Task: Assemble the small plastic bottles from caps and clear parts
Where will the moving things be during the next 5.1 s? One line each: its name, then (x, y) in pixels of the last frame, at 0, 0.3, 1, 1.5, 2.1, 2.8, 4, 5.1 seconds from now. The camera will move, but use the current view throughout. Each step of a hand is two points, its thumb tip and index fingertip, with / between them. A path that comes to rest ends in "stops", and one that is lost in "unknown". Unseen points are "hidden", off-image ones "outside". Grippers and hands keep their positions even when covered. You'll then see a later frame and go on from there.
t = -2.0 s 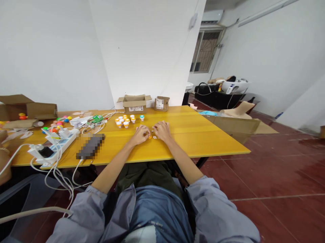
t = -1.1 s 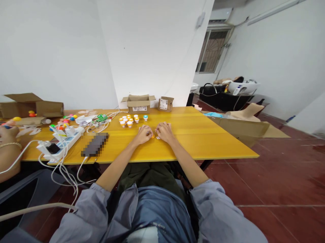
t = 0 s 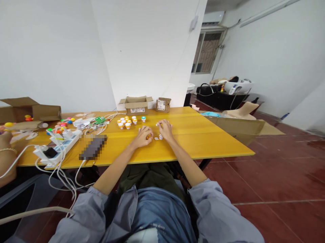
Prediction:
small white bottle body: (157, 124) (162, 122) (161, 124) (158, 125) (162, 124) (167, 124) (160, 124) (154, 128)
left hand: (151, 138)/(153, 139) (158, 144)/(162, 143) (159, 141)/(162, 140) (157, 139)/(161, 140) (157, 139)/(160, 138) (158, 140)/(158, 141) (159, 140)/(159, 137) (150, 138)/(149, 137)
right hand: (157, 124)/(156, 126) (161, 120)/(160, 124) (159, 123)/(159, 126) (156, 123)/(156, 127) (161, 123)/(160, 126) (165, 124)/(164, 126) (159, 124)/(158, 127) (154, 126)/(153, 128)

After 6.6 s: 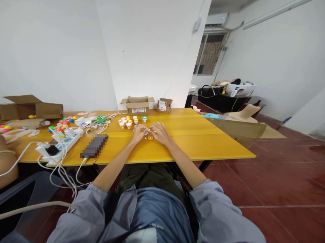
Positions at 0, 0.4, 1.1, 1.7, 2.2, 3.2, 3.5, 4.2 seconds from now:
left hand: (148, 130)/(148, 131) (148, 130)/(149, 131) (152, 139)/(152, 137) stops
right hand: (149, 131)/(147, 131) (148, 131)/(147, 132) (153, 135)/(151, 137) (152, 137)/(150, 139) stops

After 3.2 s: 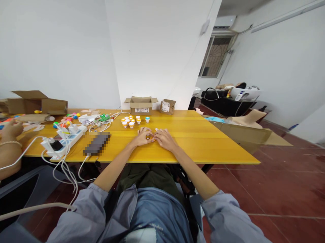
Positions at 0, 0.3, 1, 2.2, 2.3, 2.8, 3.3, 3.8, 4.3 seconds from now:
left hand: (155, 141)/(153, 139) (155, 141)/(153, 139) (155, 141)/(153, 138) (155, 141)/(153, 138) (155, 141)/(153, 139) (154, 141)/(154, 139) (152, 141)/(155, 138) (146, 140)/(150, 138) (147, 139)/(148, 139)
right hand: (154, 137)/(151, 140) (154, 138)/(151, 140) (154, 139)/(151, 140) (154, 138)/(152, 140) (154, 138)/(152, 140) (154, 137)/(152, 140) (157, 132)/(155, 134) (155, 134)/(154, 136) (153, 139)/(152, 139)

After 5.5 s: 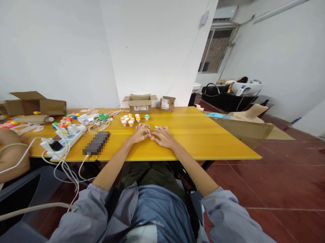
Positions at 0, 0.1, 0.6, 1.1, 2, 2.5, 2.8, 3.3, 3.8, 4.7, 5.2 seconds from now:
right hand: (150, 139)/(147, 136) (150, 138)/(147, 137) (150, 138)/(148, 135) (150, 138)/(148, 135) (150, 138)/(148, 135) (150, 138)/(148, 135) (150, 138)/(148, 135) (150, 138)/(148, 134) (156, 133)/(152, 131) (155, 135)/(149, 134) (154, 134)/(151, 137)

